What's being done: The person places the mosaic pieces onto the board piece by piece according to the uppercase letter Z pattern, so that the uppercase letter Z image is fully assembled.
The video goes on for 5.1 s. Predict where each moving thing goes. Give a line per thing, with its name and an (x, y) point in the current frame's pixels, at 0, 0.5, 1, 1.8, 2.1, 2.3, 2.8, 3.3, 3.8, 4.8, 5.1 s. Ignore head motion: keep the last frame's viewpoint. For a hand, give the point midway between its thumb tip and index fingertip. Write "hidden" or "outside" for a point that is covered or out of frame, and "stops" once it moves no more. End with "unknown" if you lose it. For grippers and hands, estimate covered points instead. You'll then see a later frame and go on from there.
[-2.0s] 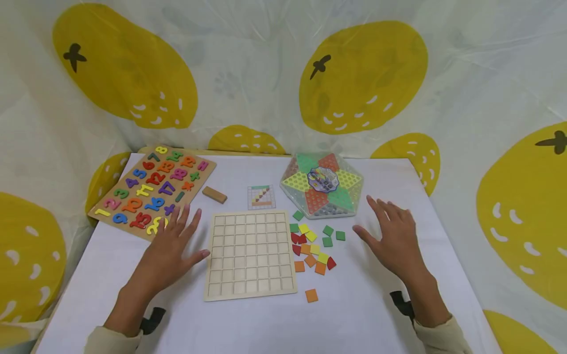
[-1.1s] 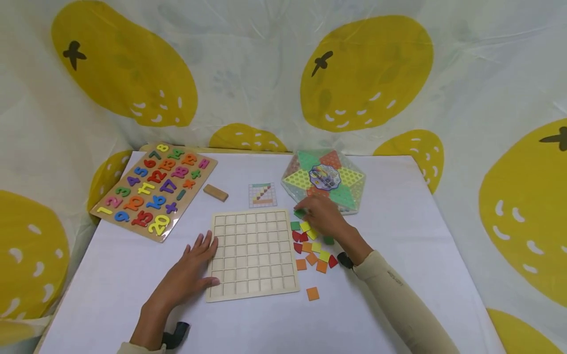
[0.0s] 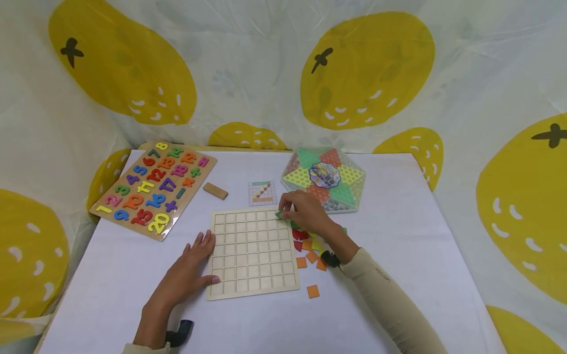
green square tile: (280, 214) (243, 216) (230, 219) stops
green square tile: (294, 224) (294, 224) (294, 224) (294, 224) (294, 224) (296, 224) (295, 225) (269, 223) (245, 218) stops
right hand: (285, 215) (251, 216) (236, 217) (271, 219) (296, 222) (299, 226) (298, 224) (276, 222) (252, 217) (248, 215) (261, 215)

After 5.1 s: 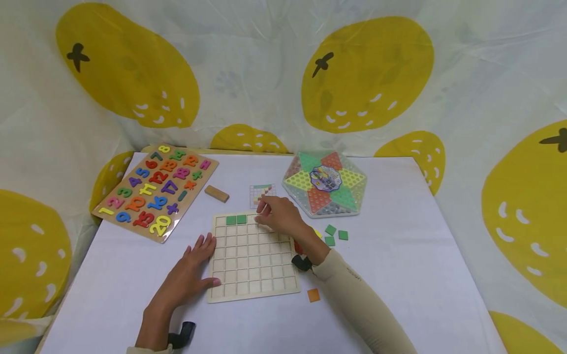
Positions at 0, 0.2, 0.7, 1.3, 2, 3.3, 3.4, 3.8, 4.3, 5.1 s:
green square tile: (330, 230) (330, 230) (329, 230) (327, 231) (290, 225) (252, 219) stops
green square tile: (330, 241) (330, 241) (330, 241) (330, 241) (330, 241) (330, 241) (330, 241) (330, 241) (330, 242) (297, 230)
right hand: (262, 218) (280, 218) (330, 228) (333, 232) (295, 224) (262, 217) (268, 218) (308, 227) (333, 243) (304, 229)

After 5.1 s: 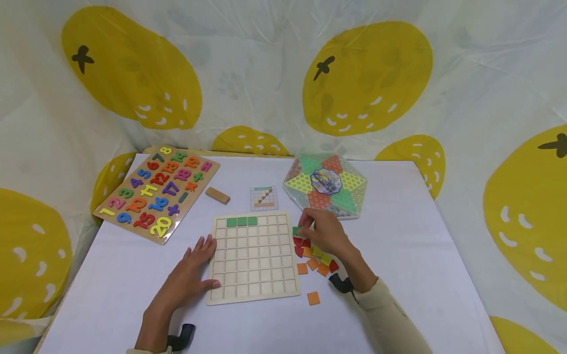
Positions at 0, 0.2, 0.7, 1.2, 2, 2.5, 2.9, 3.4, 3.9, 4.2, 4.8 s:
green square tile: (298, 232) (281, 227) (263, 221) stops
green square tile: (343, 238) (343, 238) (343, 238) (343, 238) (342, 239) (342, 239) (324, 235) (285, 224) (271, 221) stops
right hand: (304, 231) (289, 227) (271, 220) (275, 221) (337, 233) (345, 242) (329, 235) (293, 223) (279, 219) (280, 218) (302, 234)

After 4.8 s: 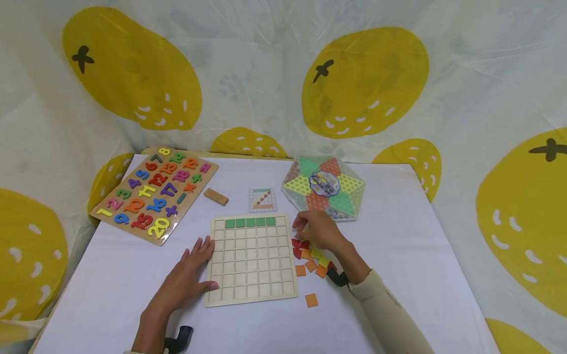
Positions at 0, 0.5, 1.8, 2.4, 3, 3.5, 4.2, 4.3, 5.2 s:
red quarter-circle tile: (295, 243) (295, 243) (270, 231) stops
yellow square tile: hidden hidden hidden hidden (306, 233) (296, 235) (262, 231) stops
right hand: (300, 235) (302, 246) (273, 230) (303, 229) (312, 237) (303, 235) (269, 230) (268, 231) (299, 251)

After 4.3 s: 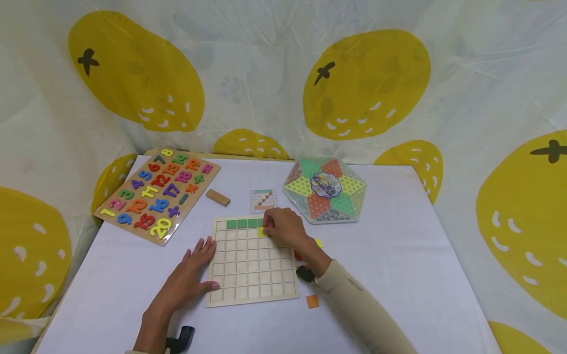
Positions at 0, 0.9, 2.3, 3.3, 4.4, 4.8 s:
red quarter-circle tile: hidden (298, 254) (263, 241) stops
yellow square tile: (319, 243) (319, 243) (319, 243) hidden (323, 241) (295, 237)
right hand: (269, 231) (300, 252) (267, 240) (307, 240) (326, 243) (302, 237)

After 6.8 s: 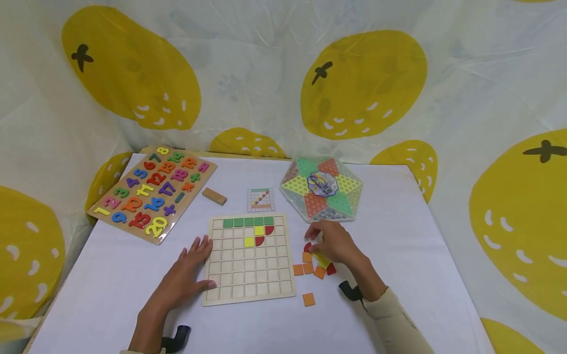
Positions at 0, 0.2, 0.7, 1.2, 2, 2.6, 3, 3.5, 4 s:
red quarter-circle tile: (307, 248) (307, 248) (304, 252) (298, 251) (254, 253) (249, 252) stops
right hand: (313, 246) (316, 251) (312, 255) (303, 253) (259, 252) (257, 251) (290, 246) (322, 254) (315, 250)

